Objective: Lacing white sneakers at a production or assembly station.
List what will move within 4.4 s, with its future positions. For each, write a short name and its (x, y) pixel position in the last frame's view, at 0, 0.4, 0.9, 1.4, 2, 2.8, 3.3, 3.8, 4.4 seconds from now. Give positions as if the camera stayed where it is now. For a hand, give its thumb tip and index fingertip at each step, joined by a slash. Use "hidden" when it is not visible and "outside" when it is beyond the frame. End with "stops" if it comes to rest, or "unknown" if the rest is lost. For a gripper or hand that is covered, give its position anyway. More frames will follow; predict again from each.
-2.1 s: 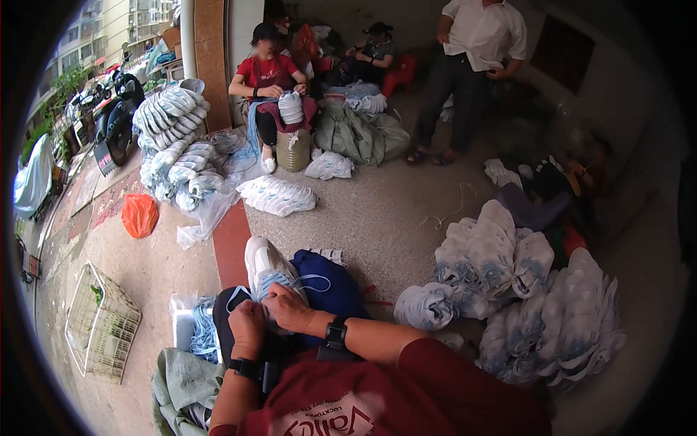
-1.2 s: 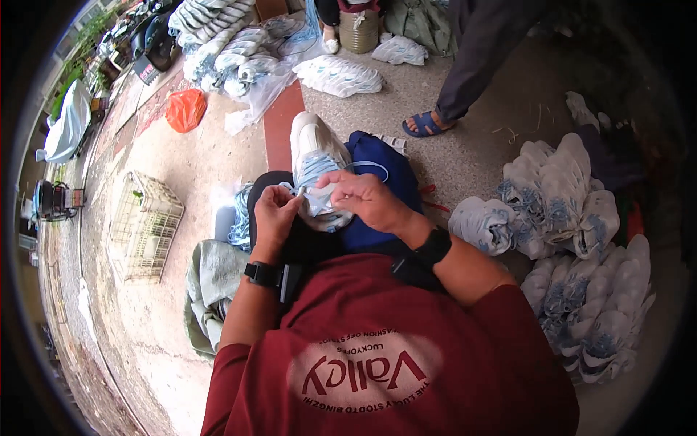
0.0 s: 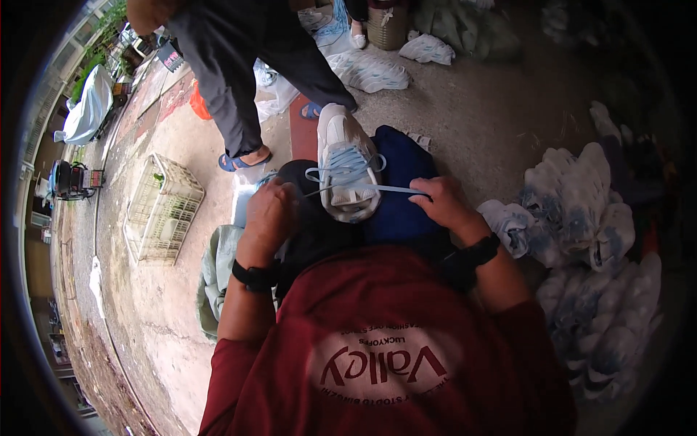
left hand: (291, 199)/(289, 199) (261, 214)/(261, 214) (286, 218)/(282, 226) (368, 189)/(362, 196) (353, 181)/(352, 184) (326, 200)/(320, 198) (255, 184)/(256, 187) (330, 180)/(330, 186) (335, 183)/(332, 185)
right hand: (413, 193)/(416, 191) (471, 173)/(471, 178) (425, 167)/(429, 171) (375, 167)/(380, 174) (366, 177)/(374, 179) (377, 178)/(382, 180) (340, 197)/(336, 197) (345, 193)/(337, 190) (349, 180)/(343, 179)

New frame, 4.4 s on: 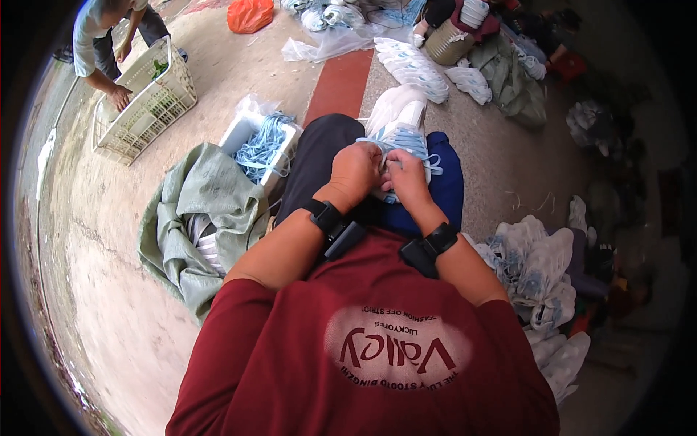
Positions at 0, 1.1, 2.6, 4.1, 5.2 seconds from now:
white sneaker upper with blue stripes: hidden hidden (312, 84) (396, 132) (399, 144)
left hand: (381, 158)/(376, 158) (382, 148)/(378, 128) (272, 105)/(272, 85) (436, 170)/(435, 150) (309, 128)/(306, 123)
right hand: (390, 161)/(384, 157) (392, 194)/(397, 185) (400, 176)/(399, 165) (401, 163)/(418, 139) (456, 170)/(463, 161)

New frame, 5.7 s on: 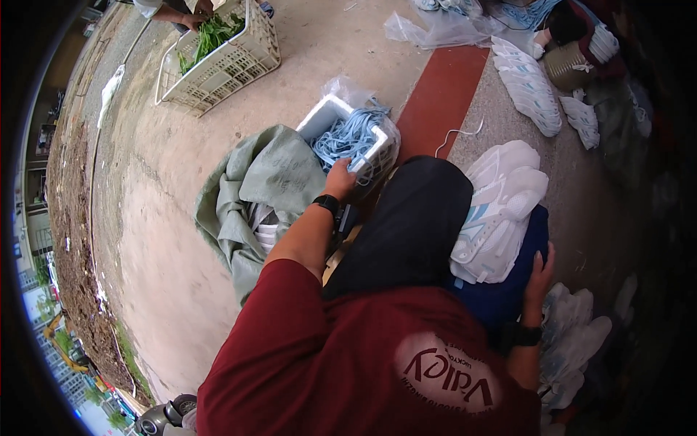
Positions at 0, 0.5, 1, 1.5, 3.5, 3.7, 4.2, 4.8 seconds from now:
light blue shoelace: hidden hidden hidden hidden (460, 250) (452, 238) (492, 254) (496, 204)
left hand: (353, 173)/(350, 161) (350, 166)/(350, 161) (353, 183)/(352, 185) (353, 166)/(350, 165) (397, 206)/(391, 207) (376, 179)/(369, 175) (495, 264)/(496, 250) (486, 203)/(483, 195)
right hand: (539, 253)/(547, 241) (540, 257)/(548, 243) (542, 256)/(550, 244) (538, 248)/(547, 237) (517, 294)/(513, 296) (513, 285)/(509, 289) (497, 255)/(495, 261) (505, 212)/(511, 217)

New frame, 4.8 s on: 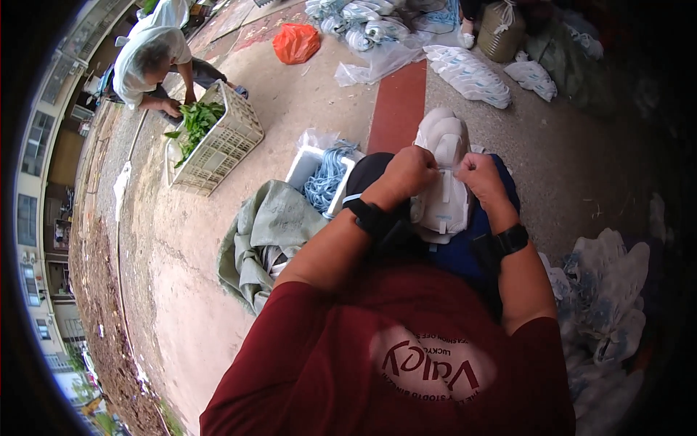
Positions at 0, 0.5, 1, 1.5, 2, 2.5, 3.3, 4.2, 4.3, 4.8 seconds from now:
light blue shoelace: (444, 170) (366, 187) (372, 184) (370, 182) (370, 180) (441, 166) (443, 169) (430, 176) (438, 172) (422, 162)
left hand: (433, 172)/(431, 169) (442, 176)/(441, 172) (444, 172)/(443, 170) (447, 173)/(443, 165) (444, 178)/(443, 167) (360, 155)/(359, 151) (171, 241)/(173, 241) (434, 211)/(438, 206) (435, 202)/(444, 195) (435, 182)/(448, 172)
right hand: (456, 174)/(464, 176) (463, 172)/(469, 175) (465, 183)/(463, 171) (469, 177)/(473, 176) (467, 176)/(472, 174) (540, 174)/(539, 172) (609, 259)/(606, 265) (465, 166)/(467, 168) (464, 165)/(467, 169) (448, 163)/(461, 162)

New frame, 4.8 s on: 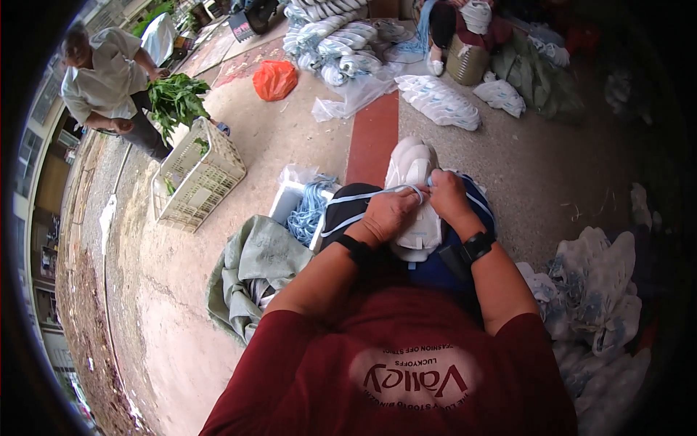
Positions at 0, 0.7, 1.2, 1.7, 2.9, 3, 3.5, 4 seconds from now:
white sneaker upper with blue stripes: (418, 209) (423, 191) (424, 193) (426, 194) (426, 204) (425, 204) (426, 211) (422, 207)
light blue shoelace: (401, 190) (392, 192) (383, 196) (396, 190) (390, 197) (370, 205) (409, 190) (406, 181)
left hand: (414, 208)/(425, 197) (434, 206)/(434, 201) (436, 201)/(433, 198) (440, 249)/(435, 245) (364, 220)/(362, 220) (302, 190)/(304, 198) (407, 195)/(404, 199) (409, 180)/(407, 185)
right hand: (425, 188)/(437, 186) (445, 195)/(442, 189) (447, 196)/(446, 194) (452, 198)/(446, 189) (414, 193)/(411, 184) (420, 185)/(417, 173) (422, 208)/(421, 191) (417, 204)/(417, 183)

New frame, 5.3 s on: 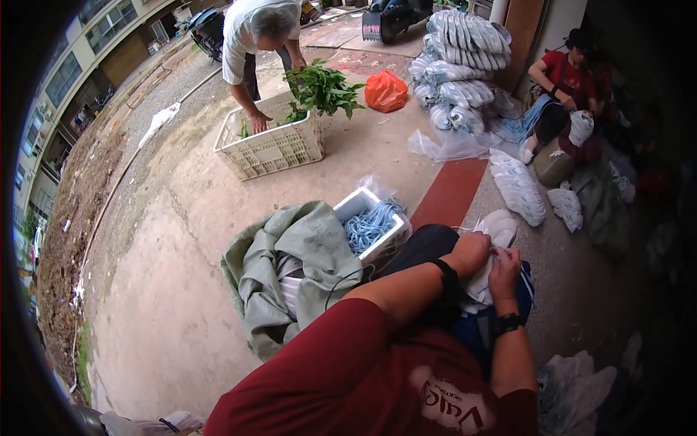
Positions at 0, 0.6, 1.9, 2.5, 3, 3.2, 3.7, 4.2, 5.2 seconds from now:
light blue shoelace: (493, 251) (493, 255) (487, 251) (490, 251) (488, 251) (486, 250) (480, 248) (495, 261) (510, 270)
left hand: (487, 252)/(483, 247) (484, 258)/(482, 251) (489, 258)/(486, 252) (479, 254)/(483, 247) (479, 249)/(482, 245) (479, 248)/(481, 246) (475, 250)/(477, 248) (480, 251)/(481, 245) (462, 323)/(467, 317)
right hand: (496, 260)/(495, 250) (492, 260)/(495, 255) (490, 256)/(493, 255) (486, 258)/(498, 254) (486, 256)/(495, 252) (486, 260)/(489, 257) (484, 254)/(485, 254) (487, 334)/(494, 335) (534, 295)/(531, 292)

